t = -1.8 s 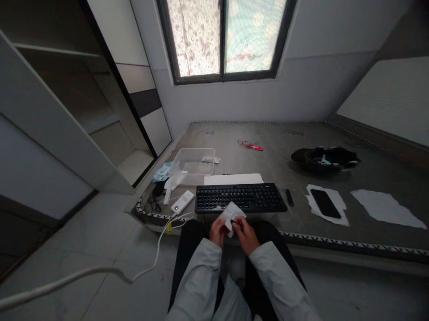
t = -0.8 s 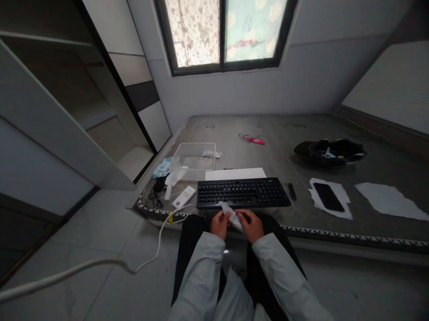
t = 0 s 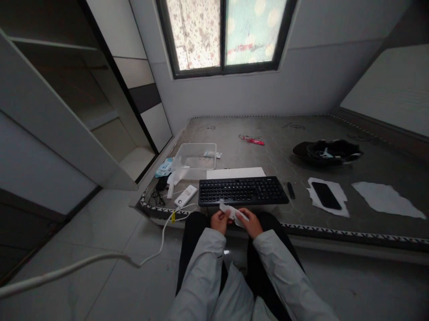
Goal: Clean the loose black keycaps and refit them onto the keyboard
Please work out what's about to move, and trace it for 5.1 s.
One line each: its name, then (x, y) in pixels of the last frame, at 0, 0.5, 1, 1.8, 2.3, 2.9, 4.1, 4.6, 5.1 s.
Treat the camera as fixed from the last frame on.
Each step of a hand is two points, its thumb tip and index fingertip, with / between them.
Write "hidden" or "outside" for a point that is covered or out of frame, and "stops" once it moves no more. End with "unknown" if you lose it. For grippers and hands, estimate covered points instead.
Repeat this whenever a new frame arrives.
left hand: (230, 210)/(230, 210) (230, 212)/(229, 212) (230, 213)/(230, 215) (233, 214)/(234, 216) (231, 214)/(233, 219) (230, 214)/(231, 215) (231, 214)/(229, 211) stops
right hand: (237, 213)/(236, 214) (232, 220)/(231, 210) (230, 221)/(230, 213) (236, 217)/(235, 220) (233, 220)/(232, 220) (235, 218)/(233, 214) stops

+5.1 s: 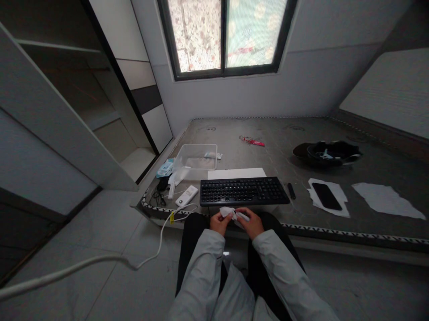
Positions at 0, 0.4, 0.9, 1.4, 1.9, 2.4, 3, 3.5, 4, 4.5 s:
black keycap: (235, 211) (234, 212) (234, 212) (235, 211) (241, 208) (228, 190) (224, 187) stops
left hand: (233, 215)/(230, 210) (233, 215)/(232, 213) (232, 214)/(231, 212) (230, 214)/(229, 211) (225, 212)/(223, 208) stops
right hand: (237, 216)/(236, 211) (237, 217)/(236, 210) (237, 216)/(235, 211) (238, 214)/(237, 210) (241, 210)/(243, 208) (229, 190)/(230, 189) (224, 187)/(226, 187) stops

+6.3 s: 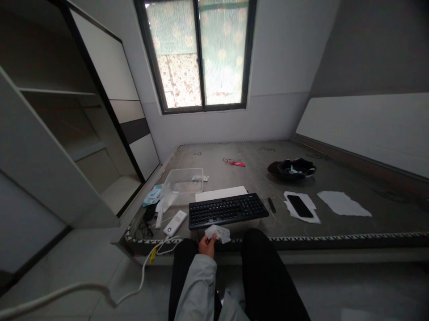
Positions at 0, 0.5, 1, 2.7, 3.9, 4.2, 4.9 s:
white cleaning wipe: (218, 234) (216, 232) (219, 225) hidden (227, 238) (219, 238) (216, 237)
black keycap: hidden hidden hidden (223, 182) (233, 238) hidden hidden
left hand: (216, 234)/(214, 232) (215, 234)/(212, 232) (217, 224)/(217, 225) unknown

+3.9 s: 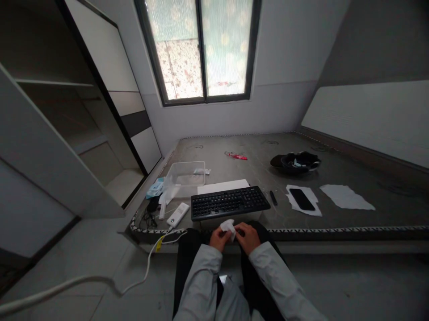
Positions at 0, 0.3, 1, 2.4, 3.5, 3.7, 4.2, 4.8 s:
white cleaning wipe: (229, 228) (220, 229) (218, 228) stops
black keycap: (235, 229) hidden hidden hidden hidden hidden (220, 224) (221, 220)
left hand: (232, 232)/(232, 227) (223, 228)/(222, 227) (219, 224)/(218, 225) (222, 227)/(219, 226) (219, 226)/(217, 227) (218, 226)/(217, 227) (218, 223)/(218, 228) (216, 223)/(216, 227)
right hand: (235, 231)/(233, 232) (227, 233)/(224, 233) (223, 225)/(219, 220) (223, 224)/(220, 226) (223, 228)/(219, 224) (223, 228)/(220, 223) (221, 228)/(219, 223) (224, 223)/(222, 219)

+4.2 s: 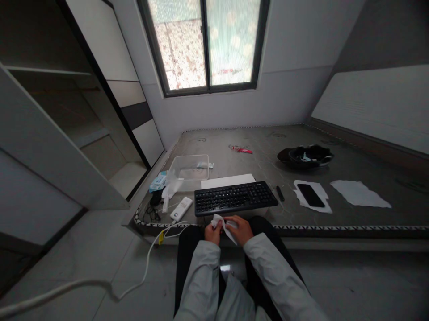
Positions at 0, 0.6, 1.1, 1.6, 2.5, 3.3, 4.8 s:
black keycap: (225, 220) (226, 217) (234, 213) (239, 212) (216, 195) (213, 197) (212, 196)
right hand: (226, 225)/(223, 219) (229, 220)/(227, 215) (234, 215)/(236, 213) (240, 215)/(240, 211) (216, 195)/(216, 194) stops

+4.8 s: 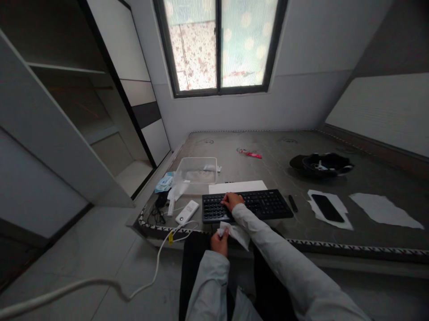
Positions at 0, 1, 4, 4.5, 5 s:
white cleaning wipe: (235, 234) (241, 236) (256, 257) (262, 259) (272, 241)
black keycap: hidden hidden (261, 273) (266, 271) (274, 253)
left hand: (229, 229)/(228, 234) (238, 231)/(236, 233) (243, 255)/(235, 243) unknown
right hand: (223, 202)/(225, 201) (244, 238)/(241, 237) (266, 271)/(264, 272) (270, 272)/(268, 272) (279, 256)/(277, 260)

